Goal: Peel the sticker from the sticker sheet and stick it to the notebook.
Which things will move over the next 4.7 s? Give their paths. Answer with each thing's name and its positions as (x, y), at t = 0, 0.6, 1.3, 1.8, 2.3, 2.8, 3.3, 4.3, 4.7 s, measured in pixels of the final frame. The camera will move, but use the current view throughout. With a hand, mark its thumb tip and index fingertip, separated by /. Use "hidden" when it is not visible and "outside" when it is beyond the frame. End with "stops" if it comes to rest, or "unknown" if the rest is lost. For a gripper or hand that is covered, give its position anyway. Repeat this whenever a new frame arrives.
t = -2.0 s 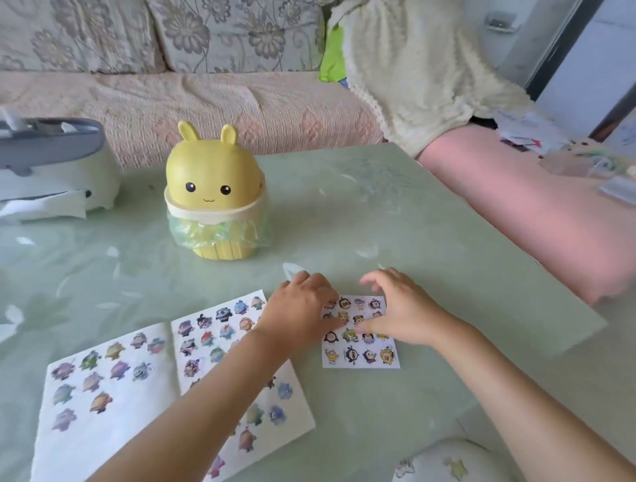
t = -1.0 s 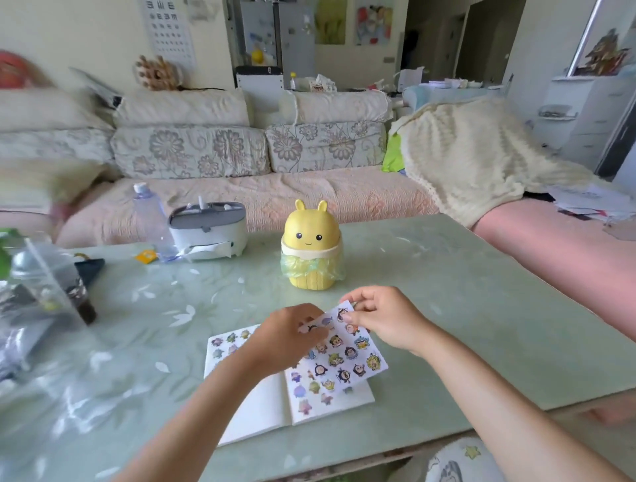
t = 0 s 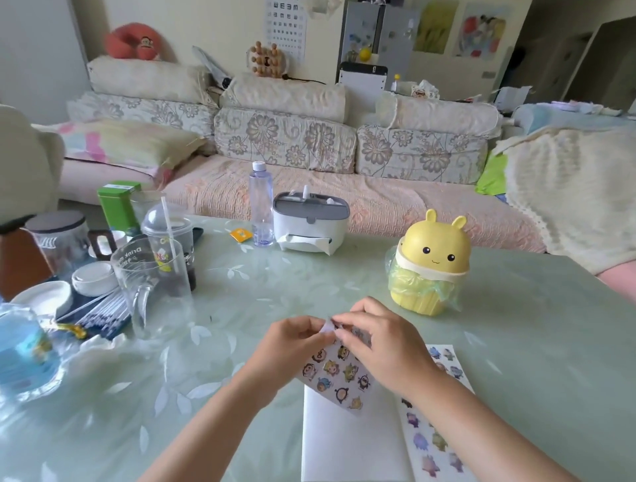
cartoon sticker sheet: (339, 370) (345, 371) (337, 357) (339, 371) (339, 369) (325, 358) (304, 299) (296, 303) (294, 314)
left hand: (334, 332)/(336, 338) (333, 329)/(334, 340) (325, 324)/(333, 325) (314, 323)/(316, 334) (315, 330)/(320, 341) (305, 324)/(314, 330) (314, 319)/(322, 326) (308, 323)/(314, 332) (303, 328)/(307, 341)
right hand: (337, 328)/(331, 317) (348, 326)/(347, 329) (333, 317)/(330, 317) (325, 326)/(326, 334) (322, 331)/(319, 333) (311, 325)/(314, 322) (325, 320)/(318, 317) (314, 330)/(311, 328) (314, 324)/(316, 332)

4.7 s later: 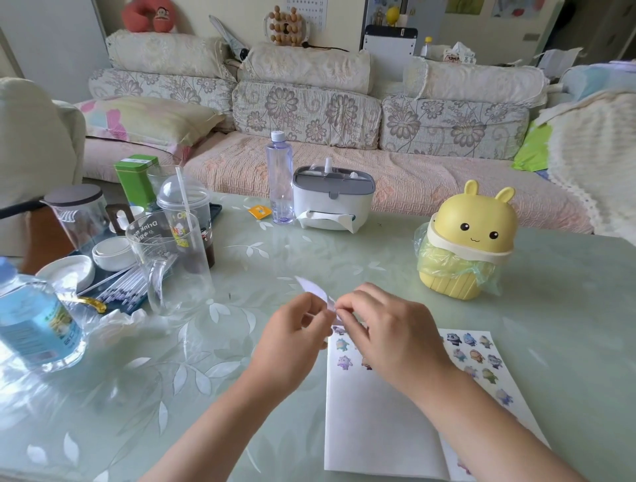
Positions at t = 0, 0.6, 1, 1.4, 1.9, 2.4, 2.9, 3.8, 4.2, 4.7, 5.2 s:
cartoon sticker sheet: (318, 293) (305, 328) (301, 349) (284, 340) (265, 337) stops
small cartoon sticker: hidden hidden hidden (319, 364) (347, 327) (364, 327) (373, 312) (397, 316) (396, 327) (394, 324) (396, 314)
left hand: (327, 309)/(332, 323) (282, 313)/(286, 314) (297, 369)/(313, 361) (281, 347)/(288, 330) (340, 328)/(342, 322) (356, 329)/(360, 335) (364, 314)/(369, 322) (388, 312)/(389, 326) (387, 325)/(388, 334) (385, 321)/(387, 324) (392, 317)/(400, 331)
right hand: (340, 305)/(341, 313) (309, 339)/(316, 347) (308, 381)/(307, 384) (327, 359)/(313, 361) (360, 321)/(350, 311) (370, 331)/(367, 339) (377, 312)/(377, 317) (403, 314)/(394, 321) (398, 326)/(398, 336) (401, 321)/(400, 337) (401, 315)/(396, 324)

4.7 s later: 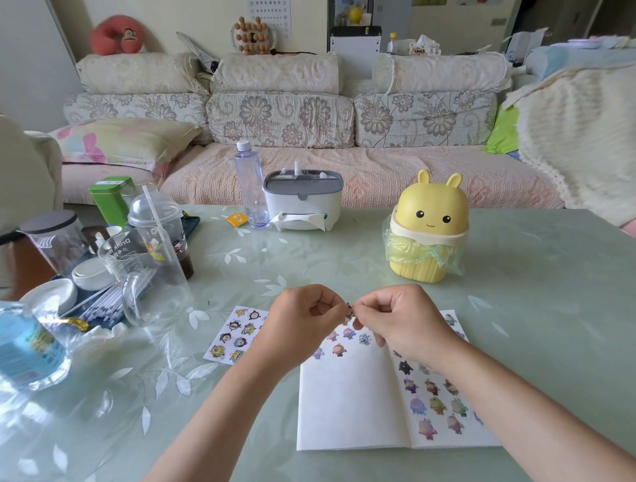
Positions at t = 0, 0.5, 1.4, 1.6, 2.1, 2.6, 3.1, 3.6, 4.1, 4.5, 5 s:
small cartoon sticker: (350, 310) (351, 301) (352, 297) (353, 301) (353, 302) (362, 311) (350, 322) (332, 334) (327, 321) (320, 330) (319, 309)
left hand: (342, 309)/(343, 311) (347, 304)/(354, 316) (348, 302)/(352, 314) (347, 302)/(350, 313) (350, 304)/(347, 313) (354, 312)/(358, 321) (344, 317)/(344, 327) (327, 336)/(336, 343) (309, 319)/(313, 328) (313, 328)/(315, 337) (310, 314)/(321, 315)
right hand: (357, 307)/(356, 322) (357, 301)/(351, 310) (356, 300)/(352, 306) (358, 298)/(356, 303) (358, 301)/(356, 308) (363, 309)/(364, 314) (378, 307)/(381, 316) (342, 348)/(340, 333) (331, 327)/(329, 333) (329, 330)/(320, 335) (323, 312)/(321, 319)

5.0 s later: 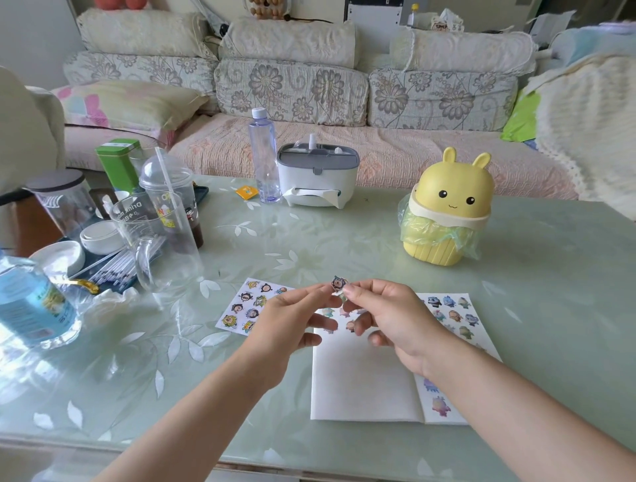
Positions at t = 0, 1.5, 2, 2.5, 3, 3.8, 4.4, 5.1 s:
small cartoon sticker: (339, 283) (324, 293) (330, 343) (328, 346) stops
left hand: (330, 288)/(341, 289) (311, 300)/(319, 300) (325, 353)/(330, 317) (325, 354)/(330, 318) (319, 358)/(330, 351) (323, 368)/(325, 344) (320, 367)/(323, 348) (327, 374)/(328, 348)
right hand: (343, 287)/(340, 293) (328, 291)/(327, 299) (324, 335)/(331, 342) (319, 340)/(339, 341) (346, 361)/(329, 347) (349, 379)/(339, 355) (343, 376)/(326, 336) (338, 373)/(326, 328)

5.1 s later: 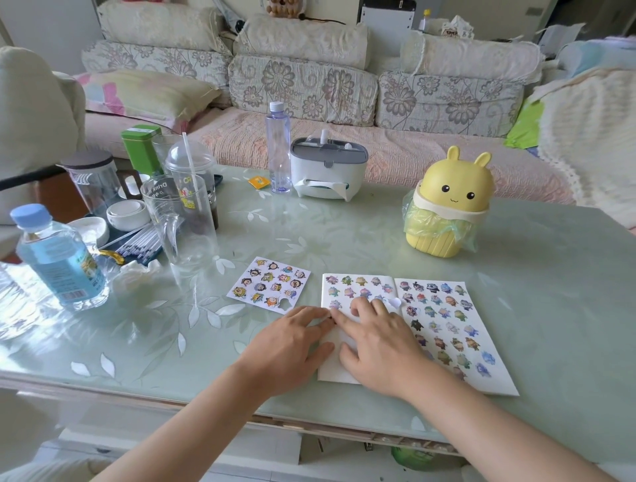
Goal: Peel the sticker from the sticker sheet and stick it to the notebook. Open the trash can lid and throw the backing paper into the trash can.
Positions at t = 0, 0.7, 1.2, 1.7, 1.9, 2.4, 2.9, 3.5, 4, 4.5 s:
cartoon sticker sheet: (268, 285) (268, 285) (268, 285) (268, 285) (268, 285) (268, 285) (273, 282) (103, 374) stops
small white backing paper: (395, 302) (411, 300) (449, 244) (486, 191) (480, 196) hidden hidden hidden hidden hidden
left hand: (333, 341)/(334, 322) (358, 287)/(359, 280) (425, 205)/(437, 196) (458, 155)/(461, 156) (461, 157)/(461, 150) (398, 189)/(401, 181) (286, 295)/(264, 264) (275, 279)/(266, 247) (214, 289)/(228, 282) (79, 371)/(81, 371)
right hand: (343, 340)/(333, 304) (397, 301)/(404, 298) (444, 253)/(444, 256) (478, 187)/(470, 184) (470, 194)/(464, 185) (410, 220)/(402, 212) (288, 280)/(293, 264) (294, 284)/(291, 279) (230, 324)/(217, 312) (111, 381)/(93, 373)

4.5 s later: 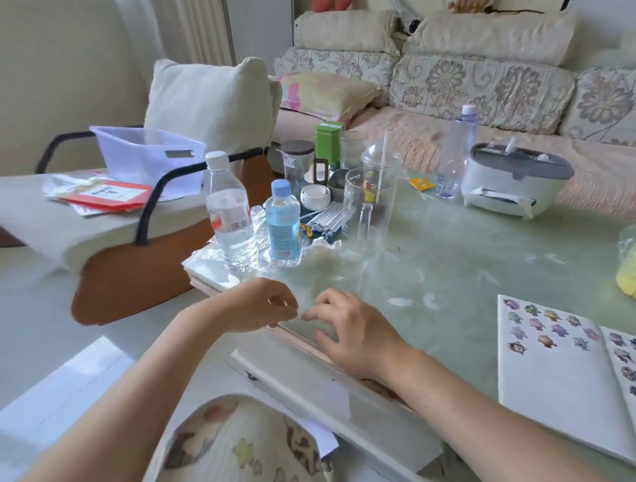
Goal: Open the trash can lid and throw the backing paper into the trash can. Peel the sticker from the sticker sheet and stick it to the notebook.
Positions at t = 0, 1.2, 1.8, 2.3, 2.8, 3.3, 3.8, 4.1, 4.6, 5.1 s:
cartoon sticker sheet: (313, 433) (288, 465) (267, 431) (339, 347) (632, 332) outside outside outside outside outside
left hand: (293, 313)/(296, 314) (282, 457)/(296, 420) (265, 414)/(267, 415) (330, 315)/(318, 309) (562, 306)/(584, 310) outside (626, 338)/(616, 335) (620, 329)/(617, 338) (624, 307)/(624, 321) (635, 312)/(630, 322)
right hand: (318, 330)/(305, 319) (297, 463)/(312, 441) (284, 430)/(288, 430) (355, 342)/(374, 345) outside/(626, 324) outside outside outside outside/(633, 299) outside

